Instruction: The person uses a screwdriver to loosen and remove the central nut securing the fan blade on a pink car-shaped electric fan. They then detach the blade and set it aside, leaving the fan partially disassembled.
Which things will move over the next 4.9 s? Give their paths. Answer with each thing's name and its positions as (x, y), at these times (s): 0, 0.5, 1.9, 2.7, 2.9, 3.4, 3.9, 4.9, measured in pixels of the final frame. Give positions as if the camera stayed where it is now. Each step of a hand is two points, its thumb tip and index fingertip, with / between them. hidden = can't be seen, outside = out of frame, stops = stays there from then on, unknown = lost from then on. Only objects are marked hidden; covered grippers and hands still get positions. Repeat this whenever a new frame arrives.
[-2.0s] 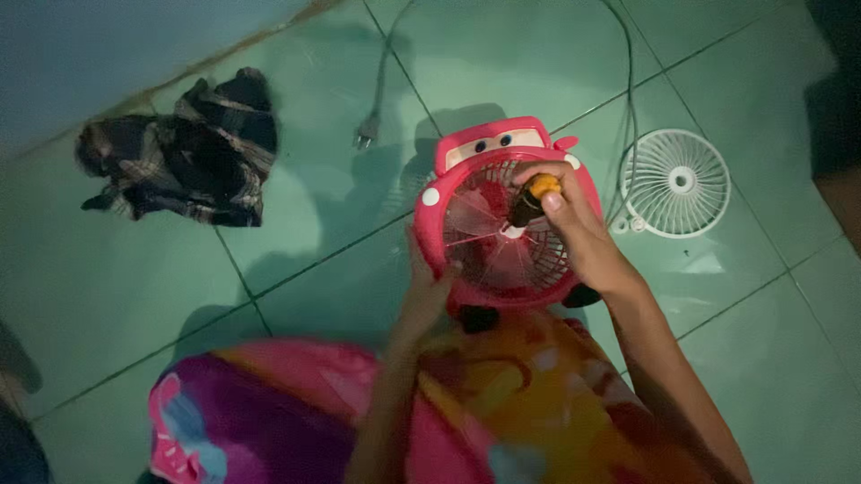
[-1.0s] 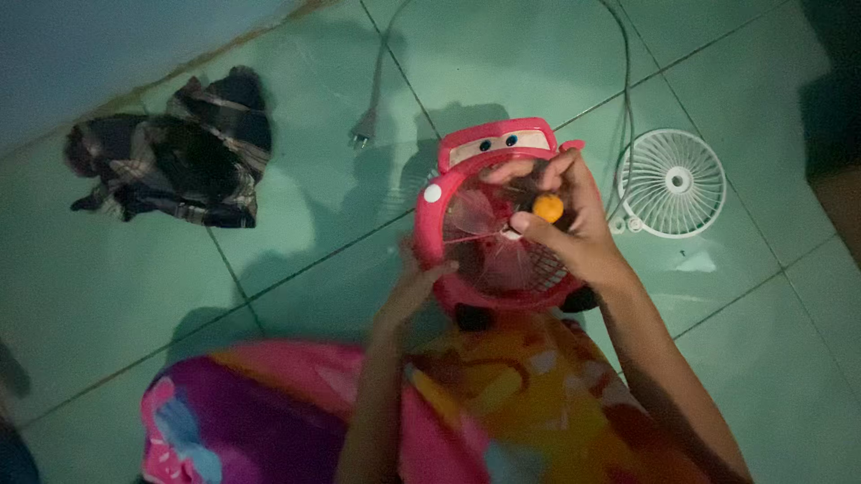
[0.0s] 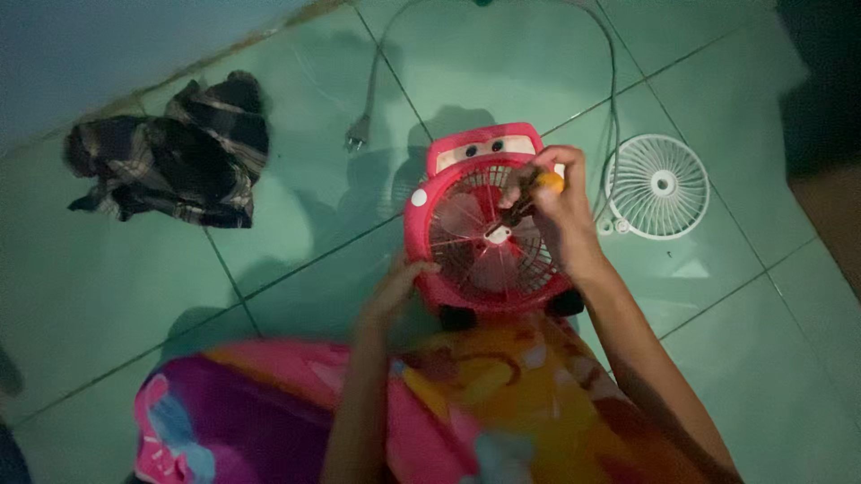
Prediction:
black and orange screwdriver: (529, 199) (534, 212) (525, 213) (524, 217) (527, 217) (535, 221) (542, 214) (508, 206)
left hand: (435, 264)/(427, 239) (442, 271)/(440, 239) (430, 248)/(410, 211) (432, 249)/(400, 226) (429, 252)/(397, 228) (424, 249)/(394, 217) (424, 249)/(395, 227) (429, 254)/(403, 240)
right hand: (538, 183)/(539, 161) (520, 207)/(556, 184) (543, 199)/(518, 195) (525, 227)/(517, 203) (529, 221)/(516, 199) (509, 216)/(546, 195) (519, 199)/(544, 189) (499, 218)/(515, 186)

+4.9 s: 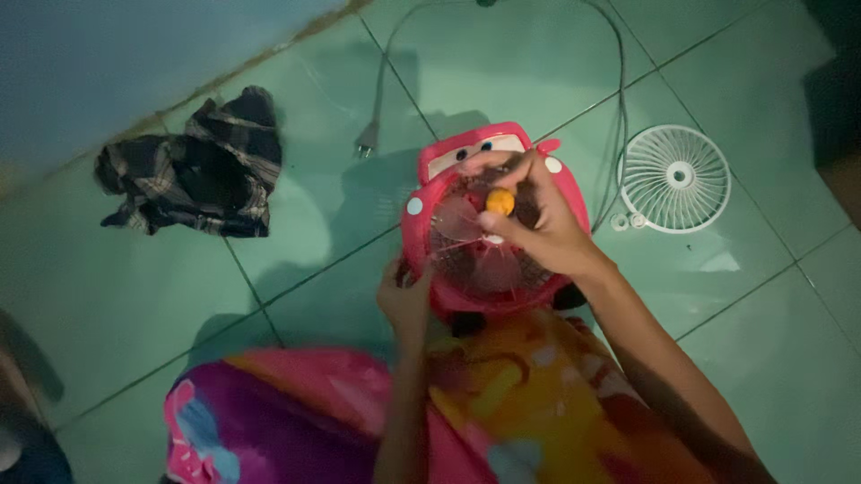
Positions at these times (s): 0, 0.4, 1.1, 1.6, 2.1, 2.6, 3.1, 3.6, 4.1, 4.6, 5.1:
black and orange screwdriver: (499, 210) (498, 209) (511, 218) (501, 227) (529, 223) (508, 213) (517, 225) (520, 212) (525, 216) (524, 214) (497, 241)
left hand: (432, 258)/(406, 245) (437, 253)/(414, 232) (431, 241)/(413, 251) (420, 236)/(405, 228) (425, 241)/(395, 217) (419, 257)/(422, 212) (436, 243)/(433, 237) (432, 201)/(416, 177) (433, 243)/(407, 207) (467, 287)/(412, 256) (431, 197)/(418, 167)
right hand: (490, 222)/(506, 189) (494, 217)/(478, 190) (528, 209)/(498, 200) (492, 248)/(506, 215) (497, 223)/(527, 202) (493, 227)/(513, 191) (529, 225)/(510, 211) (492, 204)/(499, 212) (500, 195)/(509, 211) (504, 186)/(511, 199) (481, 256)/(506, 224)

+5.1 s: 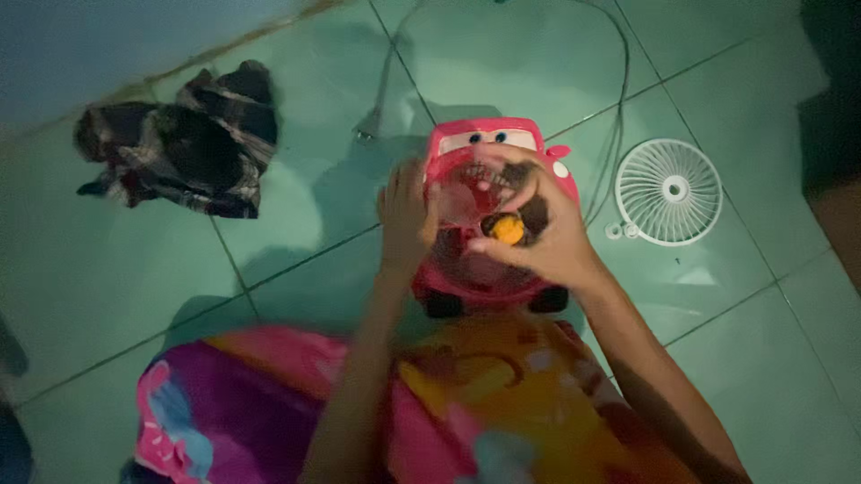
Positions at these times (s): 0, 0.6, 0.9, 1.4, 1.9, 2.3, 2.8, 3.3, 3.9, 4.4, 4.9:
black and orange screwdriver: (502, 229) (520, 191) (498, 209) (511, 198) (512, 228) (488, 218) (497, 224) (538, 204) (527, 198) (479, 203) (511, 209)
left hand: (434, 185)/(424, 154) (428, 208)/(411, 175) (440, 252)/(402, 225) (445, 262)/(394, 239) (432, 232)/(384, 212) (429, 235)/(384, 204) (432, 237)/(403, 206) (433, 244)/(412, 210) (430, 242)/(412, 212) (428, 235)/(400, 204) (422, 243)/(404, 209)
right hand: (485, 242)/(511, 212) (490, 173)/(504, 182) (468, 190)/(482, 197) (488, 187)/(496, 174) (482, 229)/(518, 200) (494, 221)/(482, 192) (475, 239)/(515, 205) (509, 191)/(525, 191) (501, 171)/(545, 169) (472, 204)/(463, 184) (504, 199)/(516, 183)

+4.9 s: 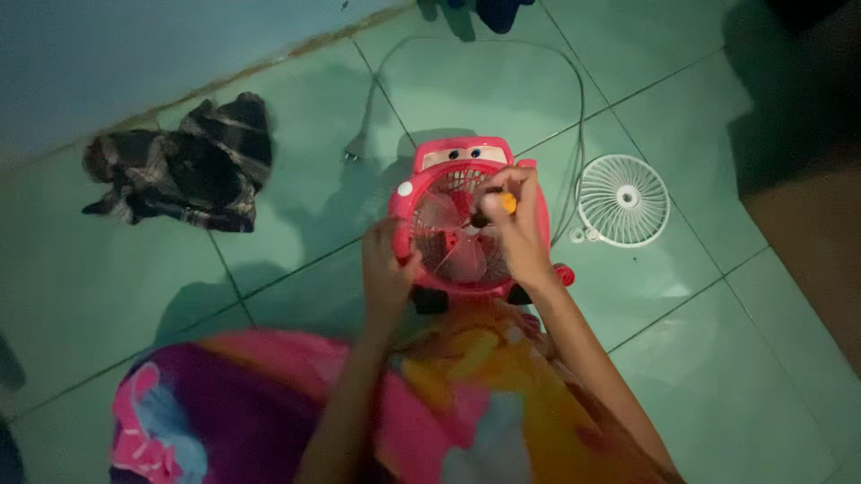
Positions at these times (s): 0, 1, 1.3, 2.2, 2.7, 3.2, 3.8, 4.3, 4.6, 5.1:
black and orange screwdriver: (495, 208) (482, 201) (471, 214) (500, 207) (496, 197) (505, 194) (504, 196) (512, 205) (497, 207) (494, 211)
right hand: (489, 199)/(499, 187) (499, 182)/(483, 182) (461, 206)/(483, 191) (485, 193)/(505, 186) (489, 197)/(516, 175) (537, 187)/(510, 172) (536, 203)/(511, 180) (487, 198)/(508, 180) (522, 194)/(491, 194) (504, 217)/(492, 197)

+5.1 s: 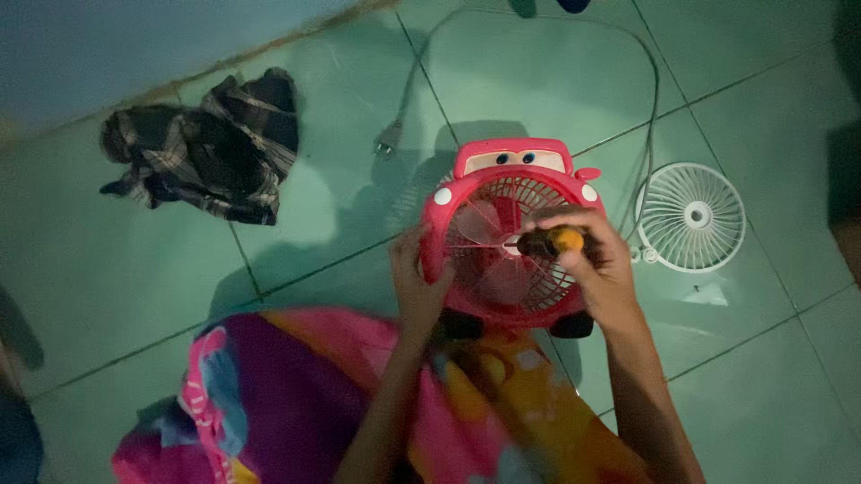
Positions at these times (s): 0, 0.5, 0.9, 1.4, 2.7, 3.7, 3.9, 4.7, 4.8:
black and orange screwdriver: (549, 242) (559, 228) (546, 225) (548, 235) (542, 232) (532, 237) (544, 230) (526, 226) (529, 220)
left hand: (448, 262)/(428, 226) (455, 262)/(424, 233) (452, 261)/(422, 237) (455, 260)/(428, 230) (453, 241)/(405, 231) (485, 248)/(440, 206) (546, 259)/(523, 207) (523, 184)/(540, 217) (535, 178)/(541, 220)
right hand: (562, 253)/(547, 223) (594, 219)/(559, 205) (541, 229)/(549, 203) (516, 241)/(527, 229) (547, 248)/(540, 221) (537, 252)/(525, 224) (546, 242)/(548, 207) (584, 232)/(604, 212) (588, 230)/(609, 208)

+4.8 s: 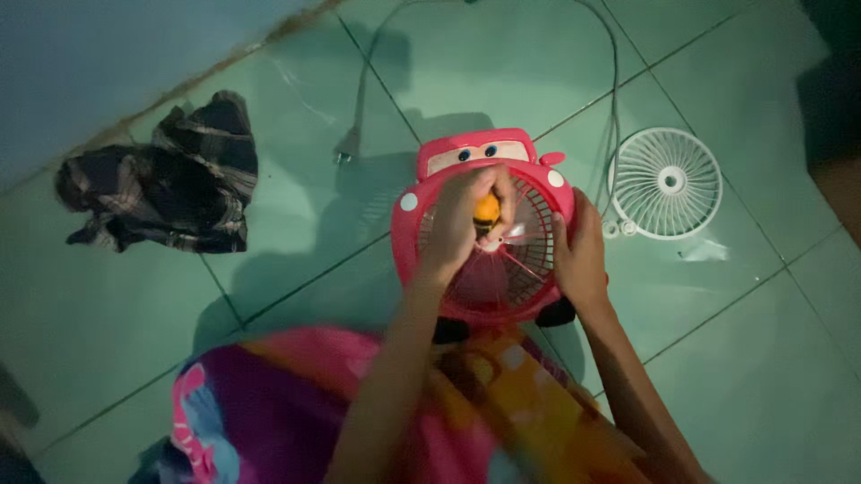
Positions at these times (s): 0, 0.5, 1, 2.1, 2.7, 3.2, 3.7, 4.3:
black and orange screwdriver: (486, 216) (533, 232) (500, 220) (485, 226) (481, 237) (513, 220) (497, 228) (489, 215)
left hand: (486, 173)/(499, 215) (572, 198)/(547, 243) (541, 214)/(513, 217) (478, 197)/(495, 191) (450, 194)/(503, 180) (467, 178)/(528, 165) (492, 161)/(505, 126) (448, 152)/(512, 180)
right hand: (558, 215)/(577, 190) (562, 216)/(569, 194) (556, 213)/(574, 188) (501, 243)/(490, 216) (474, 258)/(471, 228) (488, 231)/(530, 209) (515, 247)/(490, 210) (487, 237)/(485, 210)

